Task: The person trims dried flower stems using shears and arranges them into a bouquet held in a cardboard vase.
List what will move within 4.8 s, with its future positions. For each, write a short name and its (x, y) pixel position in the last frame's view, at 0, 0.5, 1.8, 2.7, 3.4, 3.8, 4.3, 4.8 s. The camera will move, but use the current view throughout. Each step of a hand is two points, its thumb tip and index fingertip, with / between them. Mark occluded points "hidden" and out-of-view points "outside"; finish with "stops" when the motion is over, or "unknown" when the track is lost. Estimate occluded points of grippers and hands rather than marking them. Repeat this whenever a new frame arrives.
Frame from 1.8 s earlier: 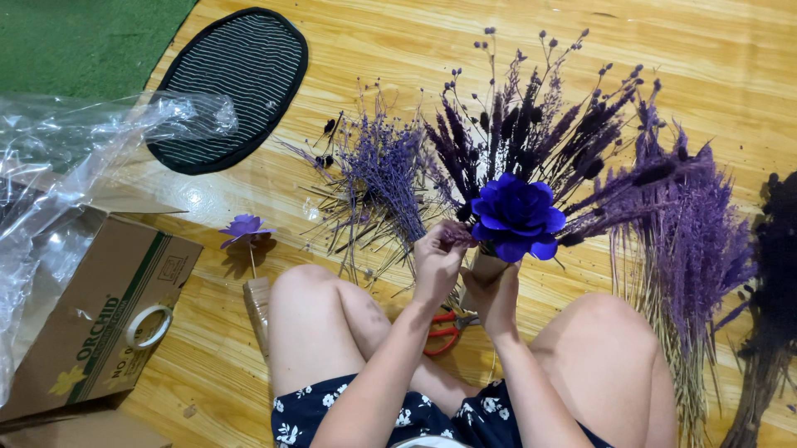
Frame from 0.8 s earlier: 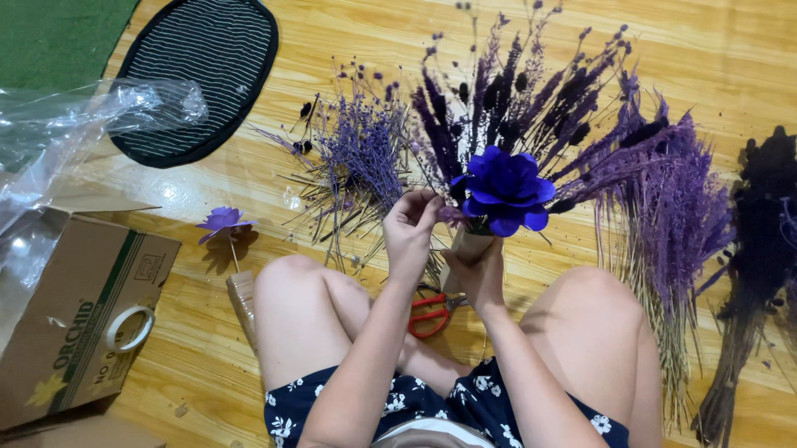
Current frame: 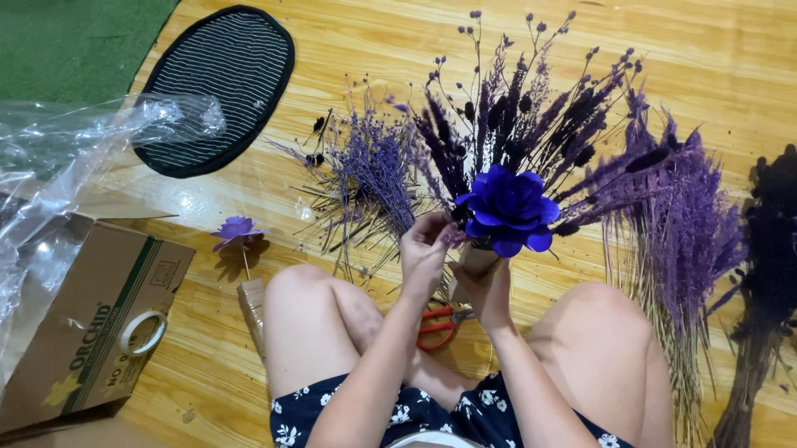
purple bouquet with blue flower in cardboard vase: (502, 202) (505, 208) (406, 173) (416, 167) (465, 196) (464, 199) (462, 203) (458, 209)
thin sprig with purple buds: hidden hidden hidden (538, 167) (603, 163) (599, 163) (571, 179) (550, 169)
left hand: (457, 223)/(454, 218) (462, 234)/(458, 228) (424, 247)/(411, 229) (431, 239)/(418, 225) (457, 267)/(446, 257) (458, 265)/(444, 259) (451, 260)/(447, 255) (454, 266)/(449, 261)
right hand: (444, 260)/(483, 239) (446, 264)/(474, 239) (417, 259)/(435, 208) (493, 215)/(497, 210) (515, 213)/(521, 211) (506, 214)/(508, 216) (483, 215)/(487, 216) (466, 218)/(468, 223)

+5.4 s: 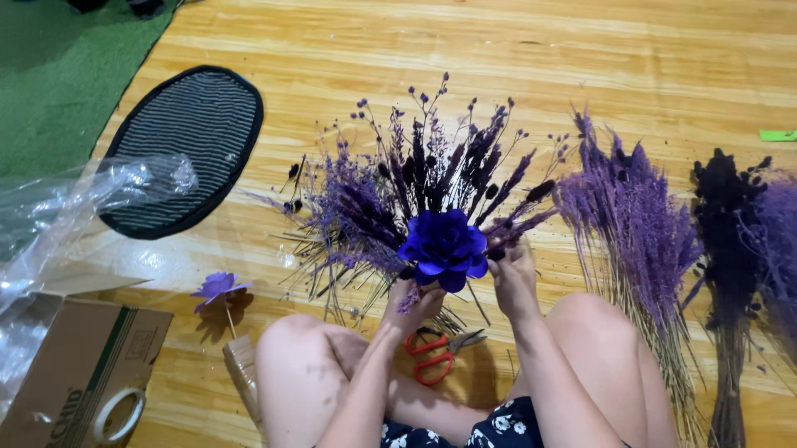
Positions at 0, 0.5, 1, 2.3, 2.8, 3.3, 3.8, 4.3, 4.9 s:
purple bouquet with blue flower in cardboard vase: (443, 236) (460, 245) (456, 243) (461, 250) (464, 250) (464, 251) (455, 239) (441, 226) (444, 230)
thin sprig with purple buds: (536, 199) (523, 205) (519, 200) (535, 190) (539, 192) (535, 190) (515, 193) (505, 195) (512, 197)
left hand: (445, 294)/(431, 280) (452, 306)/(439, 284) (459, 301)/(448, 290) (455, 304)/(445, 309) (459, 306)/(444, 310) (459, 305)/(445, 311) (452, 296)/(446, 295) (450, 292)/(437, 273) (450, 289)/(439, 281)
right hand: (490, 250)/(494, 238) (505, 248)/(501, 231) (505, 246)/(506, 246) (524, 235)/(515, 217) (526, 233)/(512, 215) (523, 229)/(505, 213) (486, 262)/(486, 258) (460, 247)/(463, 247) (452, 252)/(454, 255)

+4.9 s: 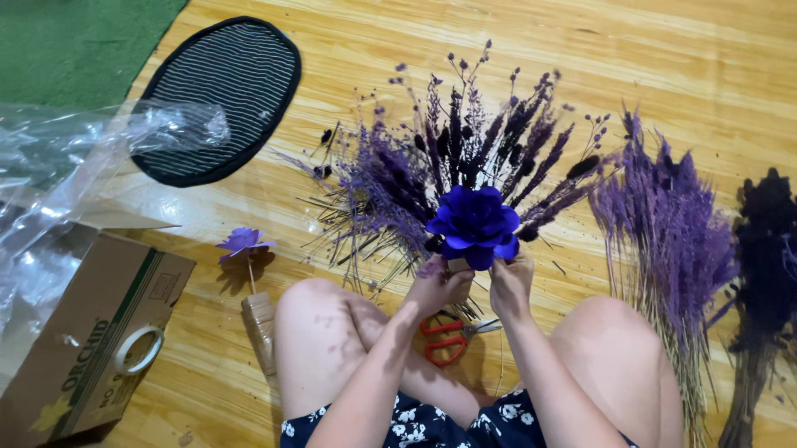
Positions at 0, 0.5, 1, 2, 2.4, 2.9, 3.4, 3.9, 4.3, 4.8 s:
purple bouquet with blue flower in cardboard vase: (473, 215) (482, 200) (521, 199) (525, 213) stops
red-handled shears: (455, 336) (455, 336) (455, 336) (465, 338) (399, 258) (375, 218) (364, 203) (343, 191) (371, 191) (382, 196)
bunch of small-budded purple stems: (394, 205) (394, 205) (394, 205) (394, 205) (407, 217) (407, 212) (398, 202) (380, 209) (397, 206) (407, 205)
left hand: (473, 275)/(462, 266) (480, 270)/(464, 251) (536, 248)/(512, 244) (458, 322)/(456, 320) (399, 270)/(388, 268) (401, 224)/(382, 226) (400, 205)/(380, 206) (389, 201)/(362, 192) (408, 202)/(387, 201) (406, 207)/(395, 205)
right hand: (482, 238)/(484, 241) (494, 236)/(491, 232) (584, 224)/(600, 215) (445, 286)/(445, 260) (456, 272)/(453, 256) (450, 262)/(446, 261) (457, 254)/(451, 254) (433, 254)/(427, 237) (421, 264)/(425, 252) (432, 263)/(433, 241)

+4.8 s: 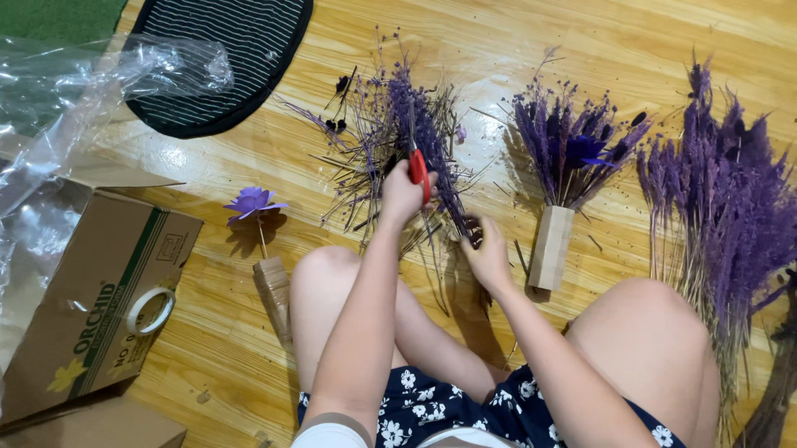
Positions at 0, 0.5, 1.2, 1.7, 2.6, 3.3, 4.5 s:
red-handled shears: (417, 167) (438, 188) (397, 168) outside (441, 255) (454, 255) (457, 272)
bunch of small-budded purple stems: (440, 174) (459, 179) (460, 170) (457, 173) (470, 180) stops
left hand: (438, 176)/(425, 172) (466, 206)/(442, 197) (401, 197)/(385, 181) outside (471, 248)/(448, 248) (479, 251)/(461, 251) (463, 290)/(444, 279)
right hand: (462, 239)/(465, 215) (474, 231)/(477, 210) (474, 227)/(472, 202) (475, 233)/(471, 206) (494, 211)/(488, 198) (503, 215)/(500, 207) (501, 212)/(500, 205)

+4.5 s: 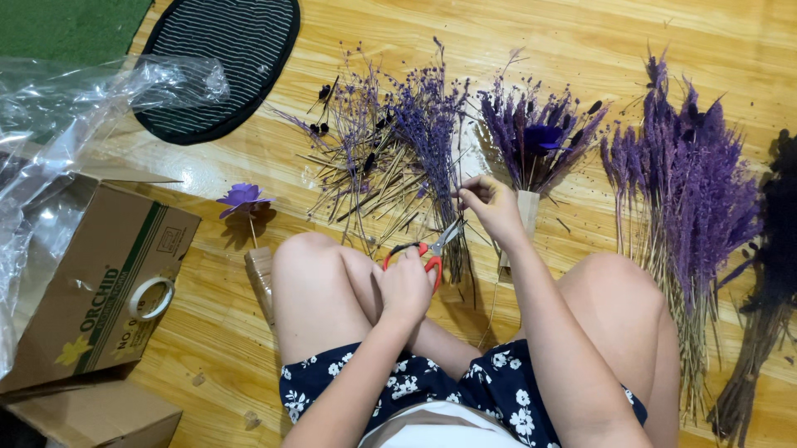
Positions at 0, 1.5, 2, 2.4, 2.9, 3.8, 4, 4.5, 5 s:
purple bouquet with blue flower in cardboard vase: (532, 169) (532, 169) (532, 169) (532, 169) (532, 169) (534, 163) (537, 143) (509, 128) (507, 132)
thin sprig with purple buds: (460, 149) (469, 156) (461, 165) (459, 173) (439, 197) (434, 178) (445, 155) (448, 108) (446, 110)
left hand: (433, 269)/(416, 260) (446, 243)/(440, 240) (457, 248)/(456, 242) (455, 257)/(455, 252) (441, 262)/(440, 260) (446, 234)/(441, 227) (462, 214)/(457, 209) (492, 175)/(489, 174) (491, 179)/(487, 181)
right hand: (459, 192)/(459, 185) (469, 194)/(468, 184) (459, 187)/(458, 176) (462, 199)/(459, 193) (490, 188)/(494, 195) (498, 210)/(538, 202) (489, 203)/(531, 195) (469, 188)/(501, 185) (470, 185)/(493, 185)

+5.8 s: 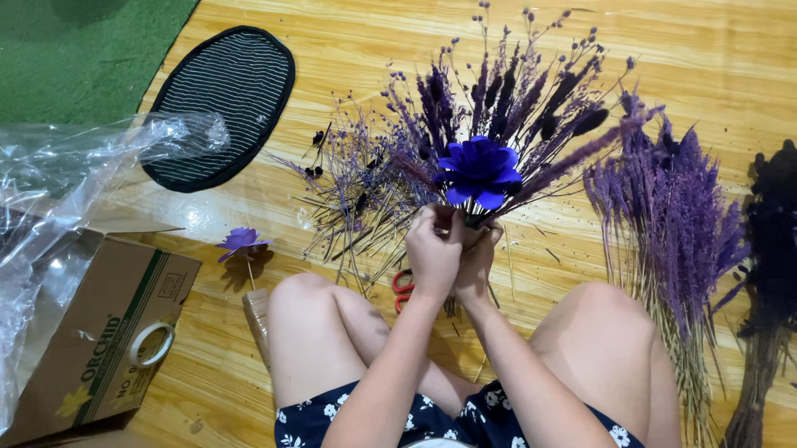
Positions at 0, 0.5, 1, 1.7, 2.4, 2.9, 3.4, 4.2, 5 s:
purple bouquet with blue flower in cardboard vase: (479, 172) (486, 173) (525, 167) (517, 200) stops
red-handled shears: (408, 290) (408, 290) (408, 290) (411, 286) (330, 222) (377, 231) (358, 227) (376, 226) (287, 198)
thin sprig with purple buds: hidden hidden hidden hidden hidden hidden hidden (463, 173) (382, 224)
left hand: (459, 214)/(452, 215) (468, 223)/(460, 226) (435, 254)/(431, 249) (412, 290)/(411, 288) (362, 221)/(359, 217) (424, 228)/(414, 225) (410, 215)/(405, 216) (431, 233)/(418, 227) (373, 196)/(354, 201)
right hand: (473, 225)/(477, 226) (492, 228)/(479, 223) (489, 220)/(540, 208) (493, 227)/(532, 211) (433, 252)/(433, 244) (439, 262)/(439, 244) (435, 261)/(433, 246) (445, 230)/(447, 223) (400, 253)/(402, 239)

